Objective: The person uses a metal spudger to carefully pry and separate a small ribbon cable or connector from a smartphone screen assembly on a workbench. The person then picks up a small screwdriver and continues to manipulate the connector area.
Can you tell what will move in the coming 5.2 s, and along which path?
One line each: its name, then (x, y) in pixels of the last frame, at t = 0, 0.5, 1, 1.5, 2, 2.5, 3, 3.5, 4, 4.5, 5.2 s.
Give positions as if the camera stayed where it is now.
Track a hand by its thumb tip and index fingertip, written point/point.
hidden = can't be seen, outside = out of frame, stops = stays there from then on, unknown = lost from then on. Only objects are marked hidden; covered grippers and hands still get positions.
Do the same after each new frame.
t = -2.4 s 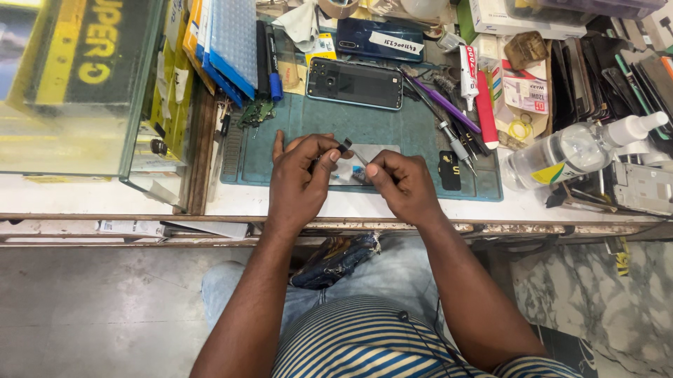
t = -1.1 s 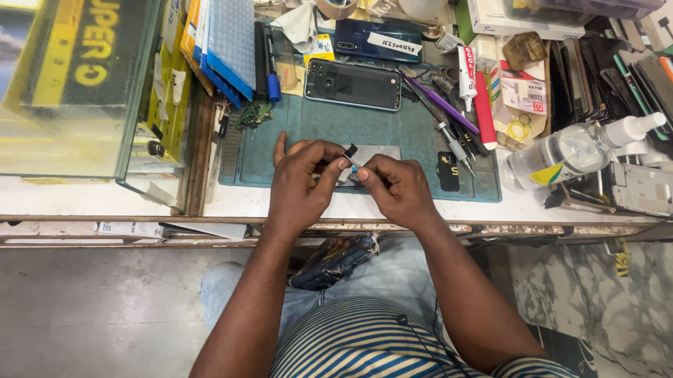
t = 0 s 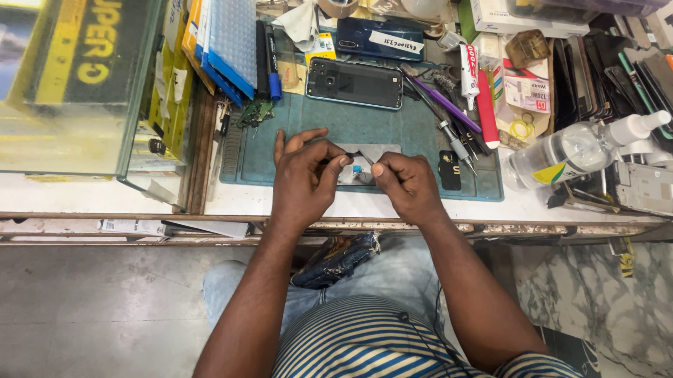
thin metal spudger: (367, 159) (365, 153) (352, 159) (354, 160) (359, 152) (355, 152) (356, 163) (360, 154) (355, 154) (353, 162) (362, 163)
small black ribbon cable: (352, 154) (344, 146) (347, 148) (349, 149) (347, 151) (341, 145) (344, 154) (346, 151) (339, 147) (343, 151) (353, 154)
right hand: (374, 168)/(382, 184) (372, 162)/(373, 173) (358, 170)/(365, 178) (358, 169)/(360, 167) (363, 161)/(365, 158) (359, 163)/(362, 165) (356, 171)/(359, 170) (361, 164)/(366, 163) (360, 167)/(364, 166) (356, 170)/(361, 176) (367, 170)/(383, 185)

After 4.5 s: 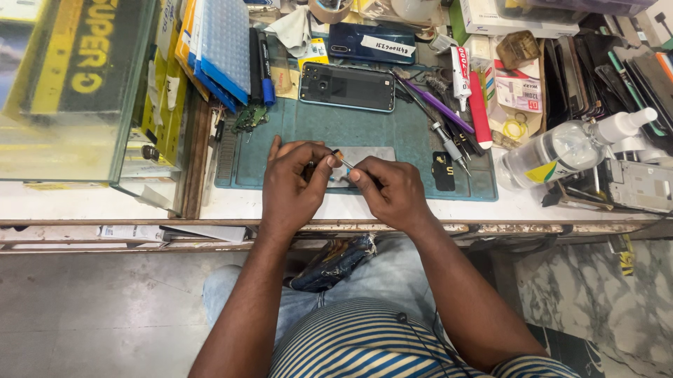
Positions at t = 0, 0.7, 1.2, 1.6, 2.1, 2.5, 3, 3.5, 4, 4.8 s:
thin metal spudger: (348, 165) (357, 166) (361, 162) (352, 162) (346, 162) (353, 156) (352, 151) (344, 164) (350, 165) (361, 167)
small black ribbon cable: (338, 154) (348, 157) (347, 157) (339, 150) (341, 151) (344, 149) (337, 148) (340, 152) (347, 157) (351, 159)
right hand: (351, 173)/(357, 179) (363, 172)/(378, 187) (368, 170)/(379, 188) (356, 173)/(361, 181) (352, 173)/(359, 180) (358, 167)/(361, 169) (356, 163)/(362, 166) (350, 172)/(357, 179) (358, 174)/(373, 188) (367, 174)/(386, 192)

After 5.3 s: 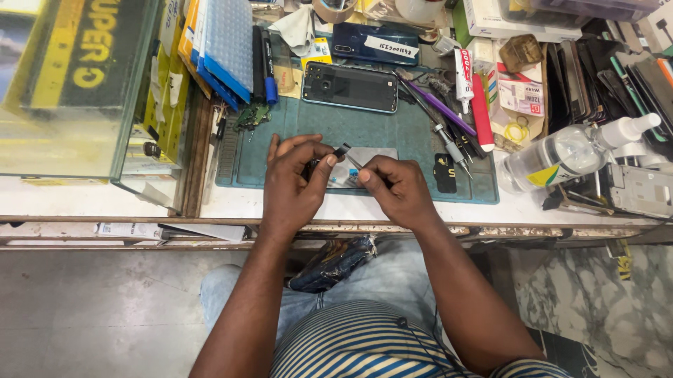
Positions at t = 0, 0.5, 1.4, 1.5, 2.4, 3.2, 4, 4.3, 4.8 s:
right hand: (361, 174)/(364, 184) (355, 175)/(361, 181) (356, 167)/(361, 170) (357, 166)/(361, 170) (351, 175)/(359, 179) (357, 164)/(363, 171) (354, 173)/(368, 187) (358, 173)/(375, 189) (364, 172)/(382, 191)

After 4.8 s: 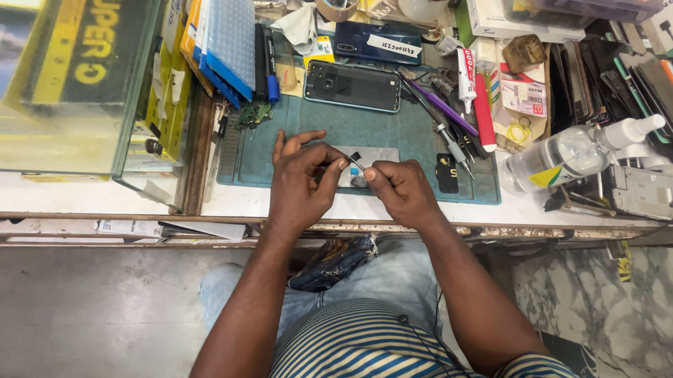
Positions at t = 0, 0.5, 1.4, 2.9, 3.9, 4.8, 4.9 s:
small black ribbon cable: (353, 156) (353, 158) (348, 153) (348, 157) (345, 153) (340, 147) (342, 148)
right hand: (366, 171)/(383, 191) (374, 170)/(387, 193) (359, 173)/(367, 185) (358, 175)/(371, 188) (365, 167)/(368, 177) (355, 173)/(354, 177) (355, 172)/(353, 177)

